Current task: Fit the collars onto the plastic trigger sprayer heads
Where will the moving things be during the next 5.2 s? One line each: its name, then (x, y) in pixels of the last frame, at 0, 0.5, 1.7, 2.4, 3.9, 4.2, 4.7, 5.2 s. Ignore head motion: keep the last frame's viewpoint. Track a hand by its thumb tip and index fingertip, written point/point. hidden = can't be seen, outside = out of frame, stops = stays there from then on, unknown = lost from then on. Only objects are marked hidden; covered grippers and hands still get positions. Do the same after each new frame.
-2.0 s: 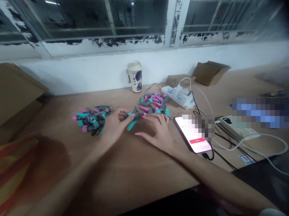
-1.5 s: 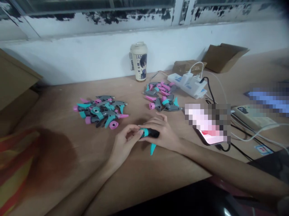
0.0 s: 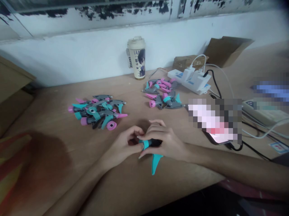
gray sprayer head with teal trigger and collar: (154, 148) (152, 146) (153, 137) (154, 139) (153, 141) (153, 142) (151, 138) (144, 137)
left hand: (146, 145)/(145, 138) (145, 141)/(144, 135) (140, 134)/(142, 137) (140, 137)/(143, 137) (142, 140)/(144, 138) (142, 141)/(144, 141) (137, 135)/(141, 137) (142, 135)/(140, 131)
right hand: (141, 158)/(141, 141) (142, 146)/(143, 140) (144, 145)/(144, 129) (143, 148)/(145, 132) (144, 148)/(149, 133) (143, 149)/(150, 137) (143, 145)/(150, 130) (143, 147)/(144, 124)

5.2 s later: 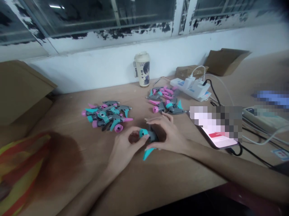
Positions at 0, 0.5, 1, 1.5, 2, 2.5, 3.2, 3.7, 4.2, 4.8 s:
gray sprayer head with teal trigger and collar: (149, 138) (111, 104) hidden hidden hidden hidden hidden hidden hidden hidden
gray sprayer head with pink trigger and collar: (159, 107) (159, 107) (159, 107) (159, 105) (156, 123) (156, 126) (155, 131) (155, 130) (157, 127) (158, 123)
left hand: (146, 136)/(144, 133) (107, 98)/(103, 99) (109, 106)/(105, 105) (161, 110)/(161, 105) (155, 128)/(150, 125) (150, 128)/(150, 125) (154, 134)/(154, 128) (154, 131)/(154, 127) (150, 130)/(148, 130) (144, 126)/(145, 130)
right hand: (147, 147)/(148, 126) (151, 129)/(153, 118) (149, 131)/(152, 122) (159, 121)/(159, 117) (153, 131)/(151, 125) (152, 132)/(149, 125) (152, 135)/(150, 133) (152, 134)/(149, 131) (153, 130)/(152, 126) (154, 128)/(154, 123)

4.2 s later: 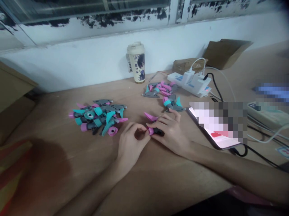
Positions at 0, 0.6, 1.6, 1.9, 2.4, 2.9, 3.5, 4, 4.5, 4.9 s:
gray sprayer head with pink trigger and collar: (155, 128) (156, 124) (153, 125) (154, 126) (156, 126) (154, 126) (151, 116) (121, 112) (124, 111) (124, 111)
small white gasket: hidden (143, 127) (149, 127) (150, 129) hidden hidden (149, 118) hidden hidden hidden
left hand: (146, 133)/(144, 133) (140, 129)/(141, 132) (146, 130)/(146, 129) (147, 132)/(148, 130) (148, 131)/(148, 134) (148, 131)/(148, 134) (141, 128)/(144, 130) (147, 138)/(146, 140) (145, 137)/(146, 138) (146, 136)/(145, 138)
right hand: (151, 132)/(149, 128) (151, 130)/(151, 124) (148, 132)/(149, 126) (150, 133)/(150, 128) (150, 132)/(150, 128) (149, 132)/(150, 128) (147, 123)/(148, 116) (112, 119)/(115, 111) (140, 114)/(140, 110) (166, 101)/(175, 103)

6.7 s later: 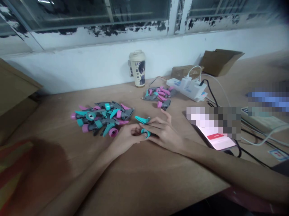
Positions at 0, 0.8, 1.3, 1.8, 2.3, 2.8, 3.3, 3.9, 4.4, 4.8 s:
gray sprayer head with teal trigger and collar: (147, 129) (149, 129) (151, 129) (153, 124) (150, 125) (149, 128) (150, 128) stops
small white gasket: hidden hidden hidden (142, 126) (140, 125) (146, 130) (147, 131) hidden hidden hidden
left hand: (148, 135)/(147, 135) (144, 134)/(143, 139) (142, 133)/(144, 134) (139, 127)/(140, 130) (137, 124)/(138, 130) (142, 131)/(141, 132) (144, 133)/(143, 132) (144, 134)/(144, 133) (146, 133)/(147, 135) (144, 133)/(145, 133)
right hand: (146, 137)/(140, 127) (147, 135)/(145, 131) (149, 133)/(147, 129) (147, 131)/(148, 125) (148, 132)/(144, 120) (146, 136)/(144, 127) stops

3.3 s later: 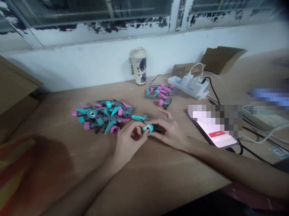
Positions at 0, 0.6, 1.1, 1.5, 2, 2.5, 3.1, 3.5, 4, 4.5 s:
gray sprayer head with teal trigger and collar: (152, 125) (153, 124) (153, 124) (153, 123) (133, 103) (122, 107) (110, 110) (115, 108) stops
gray sprayer head with pink trigger and collar: (166, 103) (166, 103) (166, 103) (166, 103) (166, 103) (166, 103) (166, 103) (166, 103) (163, 102) (156, 117)
pile of teal and pink sprayer heads: (102, 117) (102, 117) (102, 117) (102, 117) (102, 117) (100, 119) (93, 122) (94, 119) (96, 120) (96, 120)
left hand: (145, 131)/(145, 130) (145, 131)/(146, 130) (148, 131)/(148, 133) (146, 130)/(146, 131) (151, 138)/(149, 142) (151, 139)/(149, 142) (125, 140)/(124, 142) (117, 136)/(119, 130) (126, 141)/(130, 135) (140, 130)/(141, 125)
right hand: (149, 134)/(146, 126) (150, 132)/(147, 126) (150, 130)/(145, 127) (149, 130)/(145, 125) (124, 109)/(126, 100) (111, 118)/(117, 103) (98, 128)/(101, 102) (124, 113)/(124, 100) (157, 106)/(161, 100) (153, 123)/(152, 115)

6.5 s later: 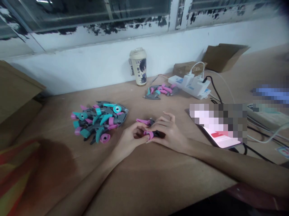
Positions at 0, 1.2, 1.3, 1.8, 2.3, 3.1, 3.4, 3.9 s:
gray sprayer head with pink trigger and collar: (152, 131) (152, 130) (152, 131) (152, 131) (152, 130) (153, 129) (153, 128) (155, 125)
left hand: (151, 136)/(149, 130) (151, 133)/(151, 128) (151, 133)/(151, 128) (150, 134)/(152, 128) (150, 133)/(149, 127) (145, 133)/(145, 135) (144, 133)/(144, 135) (142, 128)/(144, 130)
right hand: (149, 139)/(148, 133) (149, 138)/(150, 134) (149, 138)/(149, 134) (149, 137)/(150, 133) (149, 136)/(148, 132) (151, 133)/(149, 129) (150, 133)/(149, 129) (153, 129)/(152, 124)

